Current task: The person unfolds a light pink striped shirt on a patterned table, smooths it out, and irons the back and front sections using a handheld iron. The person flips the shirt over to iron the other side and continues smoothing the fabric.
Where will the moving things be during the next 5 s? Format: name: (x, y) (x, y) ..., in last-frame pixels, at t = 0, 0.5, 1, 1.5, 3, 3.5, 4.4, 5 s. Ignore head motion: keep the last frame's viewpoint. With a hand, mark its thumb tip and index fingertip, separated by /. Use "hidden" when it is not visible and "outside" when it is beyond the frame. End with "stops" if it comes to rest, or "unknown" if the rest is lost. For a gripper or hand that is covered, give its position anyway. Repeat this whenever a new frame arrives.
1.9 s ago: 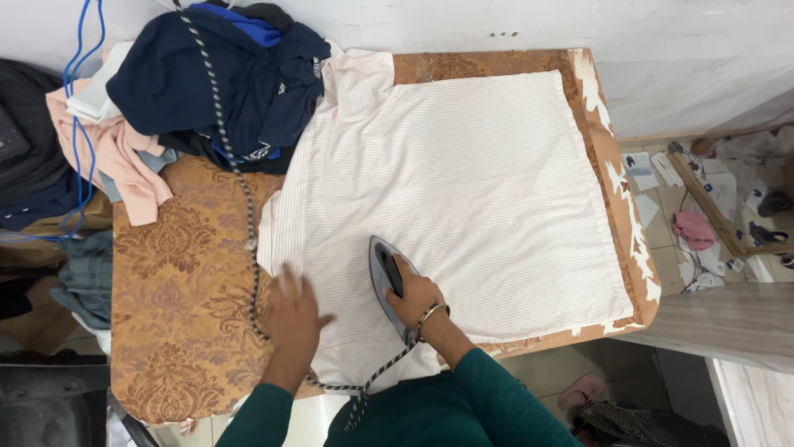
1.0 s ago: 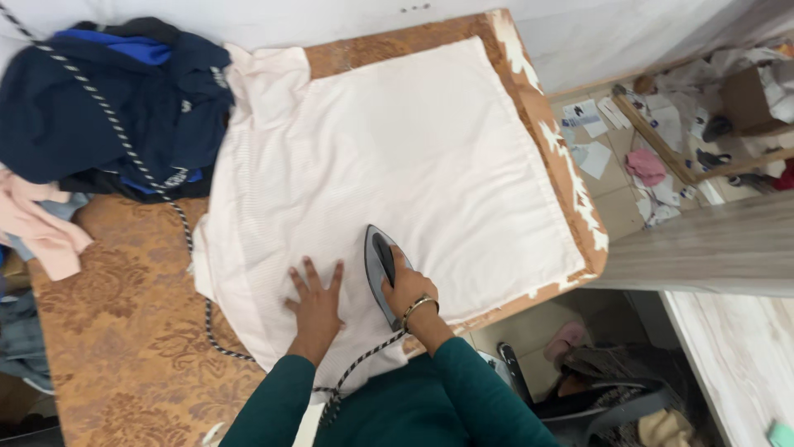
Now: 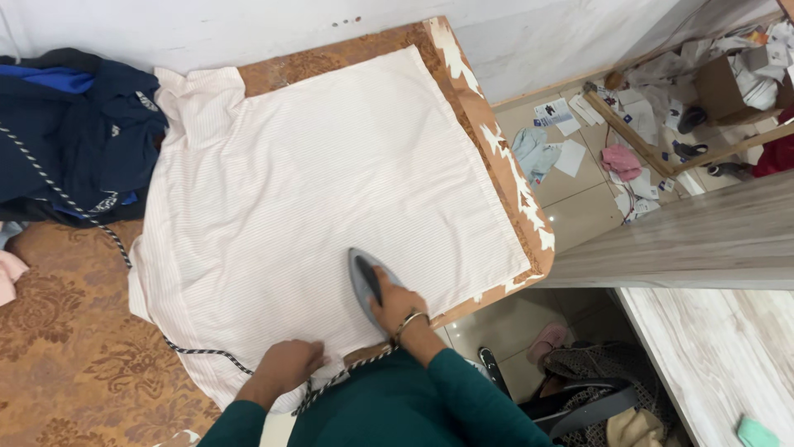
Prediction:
light pink striped shirt: (325, 217) (325, 217) (325, 217) (325, 217) (325, 217) (324, 230) (347, 208) (345, 209)
grey and black corded iron: (371, 288) (482, 262) (431, 242) (489, 222) (96, 407) stops
left hand: (325, 358)/(312, 359) (329, 336)/(300, 363) (326, 329)/(326, 269) (253, 372)/(207, 349) outside/(185, 446) (223, 273)/(189, 249) (261, 247)/(230, 227) (146, 401)/(84, 431)
right hand: (370, 300)/(378, 265) (476, 260)/(501, 235) (434, 247)/(441, 217) (482, 220)/(513, 197) (183, 426)/(161, 402) (413, 196)/(431, 167) (457, 176)/(471, 148) (179, 394)/(159, 367)

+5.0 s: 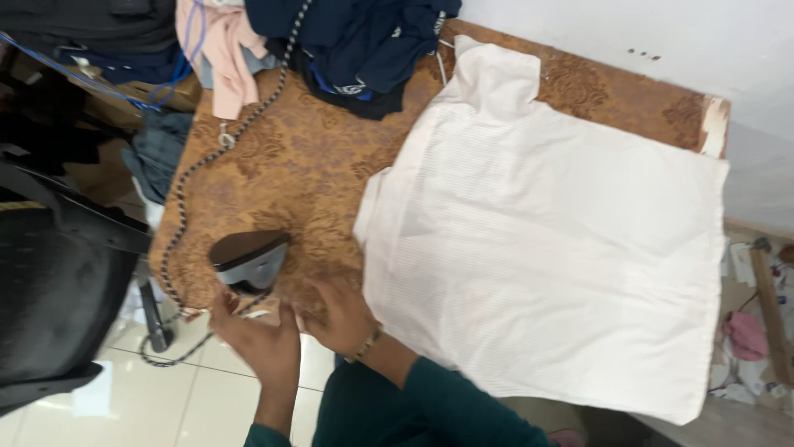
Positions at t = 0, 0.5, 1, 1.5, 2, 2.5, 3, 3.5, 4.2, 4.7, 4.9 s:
grey and black corded iron: (251, 260) (295, 261) (441, 231) (415, 216) (433, 194) (427, 202) (446, 188) (475, 160) (480, 105) (485, 106) (501, 83)
left hand: (282, 301)/(230, 295) (321, 278)/(258, 264) (383, 251)/(368, 214) (384, 241)/(376, 205) (381, 244)/(372, 206) (397, 227)/(372, 190) (395, 232)/(369, 194) (430, 187)/(416, 151) stops
right hand: (308, 313)/(308, 279) (307, 306)/(325, 273) (442, 220)/(454, 230) (414, 206)/(431, 180) (432, 184)/(442, 152) (427, 205)/(422, 173) (441, 181)/(439, 149) (467, 158)/(470, 126) (478, 98)/(469, 72) (483, 98)/(474, 73) (497, 70)/(493, 44)

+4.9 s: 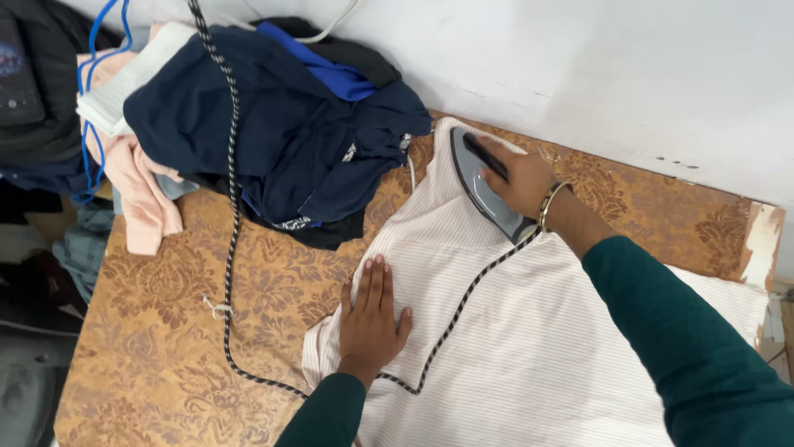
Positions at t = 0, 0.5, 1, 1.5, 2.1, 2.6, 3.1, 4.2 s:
grey and black corded iron: (489, 183) (497, 199) (504, 230) (501, 295) (500, 361) (505, 406) (505, 425) (249, 367)
left hand: (406, 310)/(385, 268) (406, 308)/(384, 265) (402, 303)/(380, 261) (397, 302)/(375, 260) (394, 305)/(373, 262) (405, 334)/(393, 289) (366, 427)/(350, 376) outside
right hand: (483, 172)/(478, 135) (487, 186)/(489, 145) (502, 216)/(516, 181) (505, 289)/(525, 255) (505, 362)/(528, 327) (512, 408)/(540, 373) (513, 426)/(543, 400) (208, 444)/(227, 420)

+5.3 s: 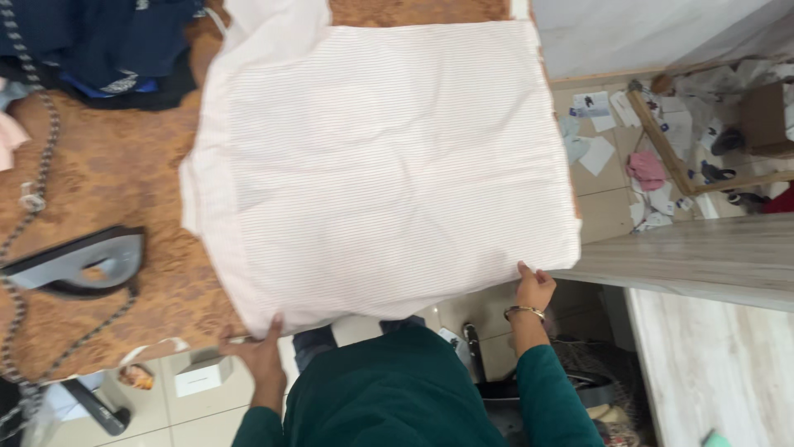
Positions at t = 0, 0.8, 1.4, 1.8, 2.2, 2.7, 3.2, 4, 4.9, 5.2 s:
light pink striped shirt: (385, 174) (403, 177) (447, 301) (462, 184) (421, 169) (422, 110) (419, 137) (422, 120) (419, 150) (427, 156)
left hand: (280, 315)/(228, 322) (214, 345)/(225, 339) (54, 222)/(76, 211) outside outside (333, 80)/(316, 49) (315, 37)/(290, 9) (339, 43)/(318, 10) (339, 136)/(316, 108) (434, 201)/(427, 179)
right hand: (521, 256)/(539, 263) (579, 248)/(577, 248) outside/(781, 326) outside (608, 8)/(592, 12) (544, 79)/(561, 58) (498, 89)/(518, 65) (489, 85)/(508, 66) (562, 148)/(565, 143) (524, 213)/(542, 192)

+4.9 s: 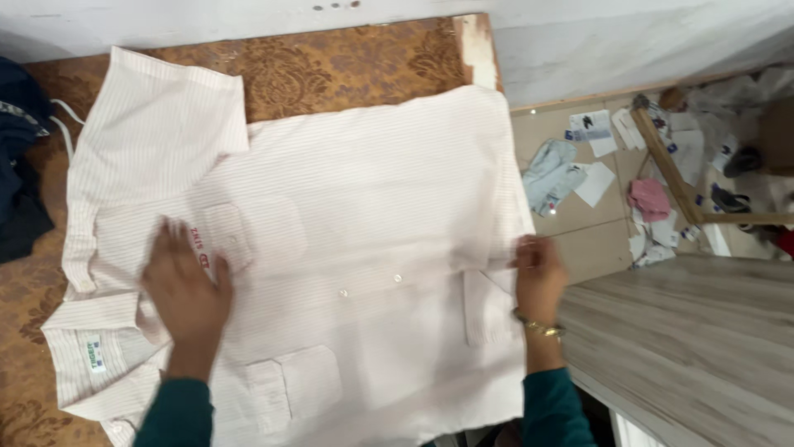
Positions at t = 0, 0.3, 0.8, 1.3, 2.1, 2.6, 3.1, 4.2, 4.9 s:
light pink striped shirt: (323, 273) (333, 275) (336, 278) (336, 274) (338, 276) (356, 275) (335, 267) (311, 273) (325, 275)
left hand: (222, 256)/(184, 230) (344, 336)/(333, 309) (504, 259)/(508, 247) (500, 248)/(502, 248) (552, 221)/(551, 215) (503, 232)/(525, 217) (267, 189)/(271, 174) (171, 169)/(132, 135) (76, 395)/(41, 388)
right hand: (519, 250)/(524, 241) (469, 332)/(493, 305) (489, 340)/(494, 318) (512, 321)/(514, 319) (539, 260)/(547, 259) (590, 257)/(596, 256) (416, 209)/(429, 181) (398, 174)/(414, 139) (336, 229)/(355, 199)

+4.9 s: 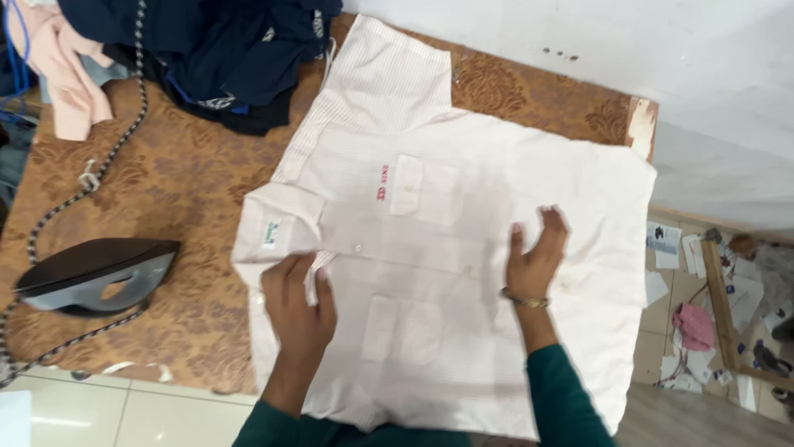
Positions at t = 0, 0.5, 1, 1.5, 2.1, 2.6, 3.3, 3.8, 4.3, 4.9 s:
grey and black corded iron: (99, 278) (99, 278) (137, 271) (236, 330) (362, 351) (384, 342) (389, 343) (393, 344) stops
left hand: (318, 273)/(307, 256) (181, 328)/(122, 329) (147, 303)/(122, 301) (263, 384)/(227, 371) (309, 261)/(305, 242) (324, 254)/(326, 229) (324, 240)/(314, 225) (328, 256)/(320, 238) (321, 260)/(323, 247) (316, 264)/(316, 241)
right hand: (513, 228)/(539, 211) (314, 352)/(328, 330) (325, 355)/(336, 338) (269, 372)/(252, 364) (381, 349)/(365, 359) (402, 339)/(385, 348) (407, 340)/(391, 349) (413, 341)/(396, 350) stops

